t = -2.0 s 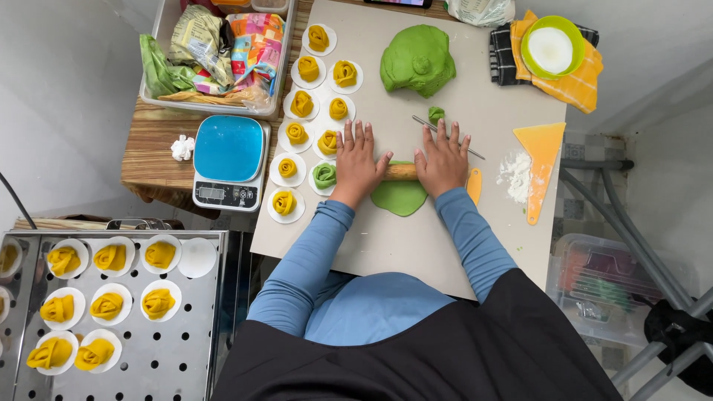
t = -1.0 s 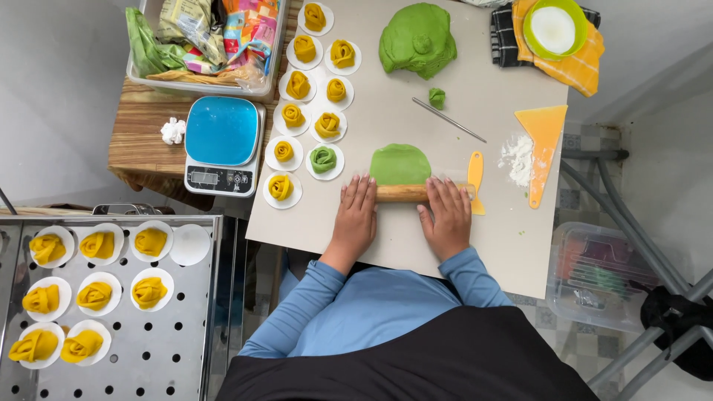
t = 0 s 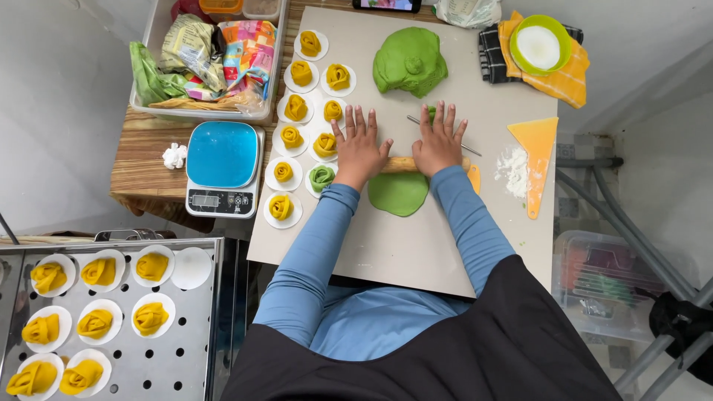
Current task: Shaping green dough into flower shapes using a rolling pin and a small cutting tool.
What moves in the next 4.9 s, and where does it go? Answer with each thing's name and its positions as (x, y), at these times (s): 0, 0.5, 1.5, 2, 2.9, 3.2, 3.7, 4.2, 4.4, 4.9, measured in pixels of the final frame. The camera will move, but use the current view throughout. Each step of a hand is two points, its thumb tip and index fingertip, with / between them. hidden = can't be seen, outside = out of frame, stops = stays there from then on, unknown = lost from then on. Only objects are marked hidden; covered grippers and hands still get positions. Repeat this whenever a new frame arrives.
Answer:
wooden rolling pin: (403, 165) (402, 164) (403, 201) (402, 209) (477, 119) (472, 115) (474, 123) stops
small orange plastic scraper: (475, 183) (475, 183) (475, 183) (475, 183) (475, 183) (475, 183) (471, 205) (466, 203) (464, 206) (450, 218)
left hand: (392, 139)/(372, 112) (389, 141)/(369, 114) (395, 215)/(375, 186) (392, 227)/(373, 194) (397, 229)/(377, 192) (398, 223)/(373, 183) (409, 195)/(389, 157) (422, 218)/(410, 166) (421, 214)/(408, 167) (425, 209)/(413, 167)
right hand: (419, 142)/(425, 108) (421, 144)/(426, 109) (418, 205)/(421, 180) (415, 218)/(421, 197) (477, 150)/(487, 119) (472, 148)/(481, 122) (457, 221)/(470, 201) (463, 212)/(470, 196) (462, 214)/(468, 199) (454, 208)/(464, 193)

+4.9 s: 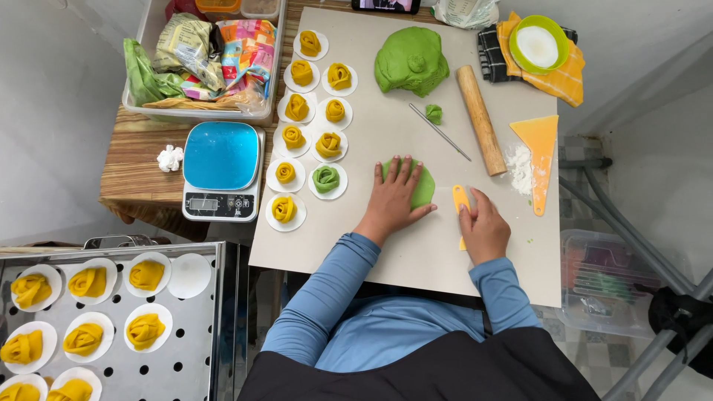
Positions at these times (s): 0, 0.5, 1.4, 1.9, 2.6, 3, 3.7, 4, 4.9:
small orange plastic scraper: (463, 214) (454, 213) (449, 157) (449, 159) (437, 194) (430, 193) (429, 194) (425, 194) (422, 191)
left hand: (435, 206)/(421, 165) (404, 176)/(397, 153) (380, 160)/(381, 139) (382, 162)/(385, 141) (376, 162)/(385, 141) (376, 163)/(385, 141) (370, 166)/(385, 140) stops
right hand: (463, 206)/(473, 190) (444, 214)/(459, 207) (447, 150)/(456, 143) (446, 154)/(448, 149) (431, 191)/(429, 186) (422, 189)/(421, 184) (424, 190)/(423, 185) (420, 190)/(419, 184) (416, 188)/(416, 184)

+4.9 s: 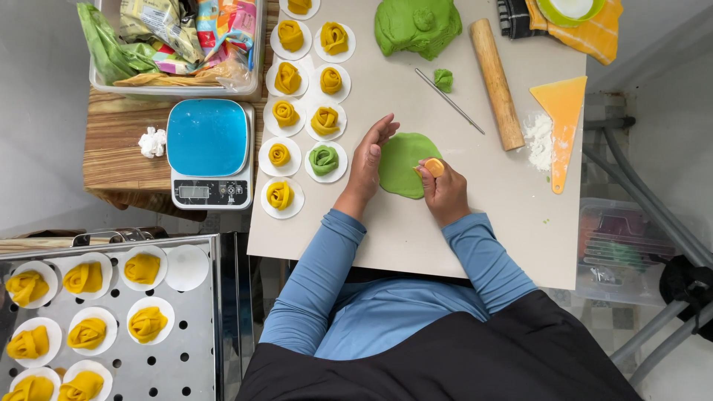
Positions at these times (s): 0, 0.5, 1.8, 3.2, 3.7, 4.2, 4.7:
small orange plastic scraper: (430, 168) (444, 179) (465, 128) (446, 160) (439, 159) (436, 157) (436, 153)
right hand: (424, 169)/(424, 163) (438, 180)/(438, 177) (461, 131)/(461, 127) (435, 156)/(439, 158) (432, 155)/(436, 157) (428, 155)/(433, 156) (424, 153)/(432, 156)

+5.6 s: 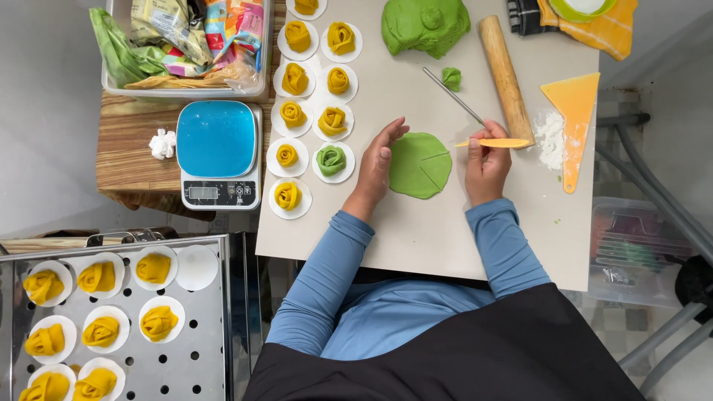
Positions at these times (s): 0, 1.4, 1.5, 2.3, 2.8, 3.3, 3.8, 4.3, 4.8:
small orange plastic scraper: (492, 143) (451, 135) (445, 135) (430, 141) (428, 141) (425, 138) (424, 129) (421, 114) (432, 143)
right hand: (474, 139)/(485, 125) (435, 138)/(462, 112) (431, 140)/(454, 115) (420, 146)/(429, 124) (418, 146)/(427, 126) (414, 145)/(420, 129) (412, 141)/(416, 127) (410, 128)/(415, 111) (419, 147)/(428, 132)

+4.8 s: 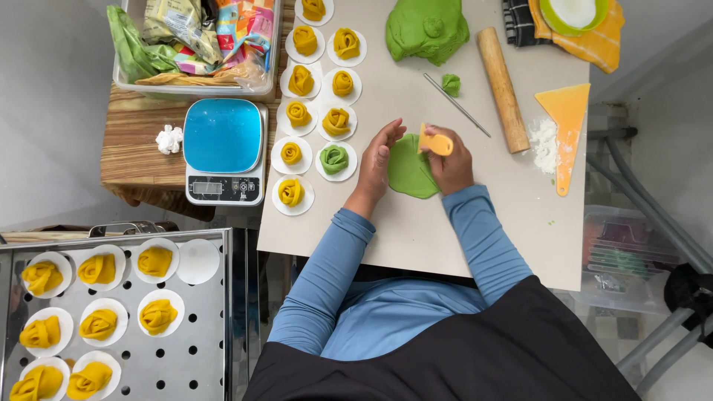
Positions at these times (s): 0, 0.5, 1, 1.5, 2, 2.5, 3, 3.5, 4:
small orange plastic scraper: (435, 143) (428, 149) (428, 149) (441, 153) (440, 158) (408, 166) (397, 153) (399, 139) (393, 137)
left hand: (382, 147)/(398, 118) (381, 148)/(398, 120) (382, 147)/(400, 119) (421, 159)/(421, 131) (435, 173)/(432, 142) (425, 167)/(426, 154) (418, 158)/(409, 152) (407, 151)/(396, 136) (405, 147)/(393, 140)
right hand: (422, 146)/(431, 132) (417, 153)/(421, 139) (413, 147)/(420, 138) (425, 159)/(438, 137) (430, 169)/(434, 146) (427, 166)/(427, 164) (424, 158)/(423, 156) (439, 148)/(440, 144) (454, 135)/(454, 130)

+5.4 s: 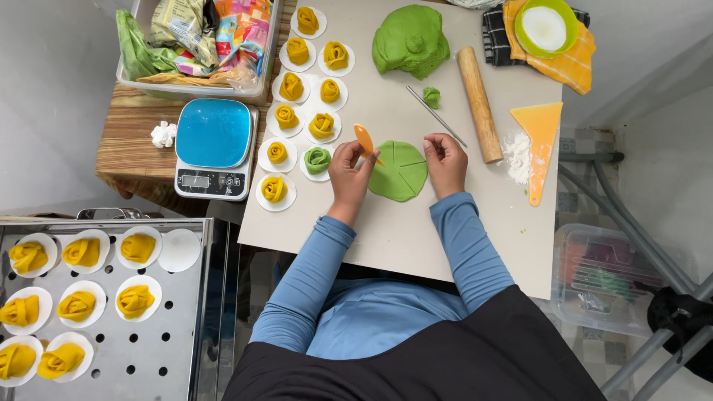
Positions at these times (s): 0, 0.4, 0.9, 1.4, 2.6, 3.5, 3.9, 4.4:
small orange plastic scraper: (367, 144) (376, 148) (382, 149) (382, 148) (378, 147) (376, 163) (381, 161) (382, 160)
left hand: (376, 152)/(365, 144) (382, 156)/(373, 146) (387, 157)/(378, 149) (386, 156)/(378, 148) (377, 154)/(371, 148) (385, 172)/(380, 179) stops

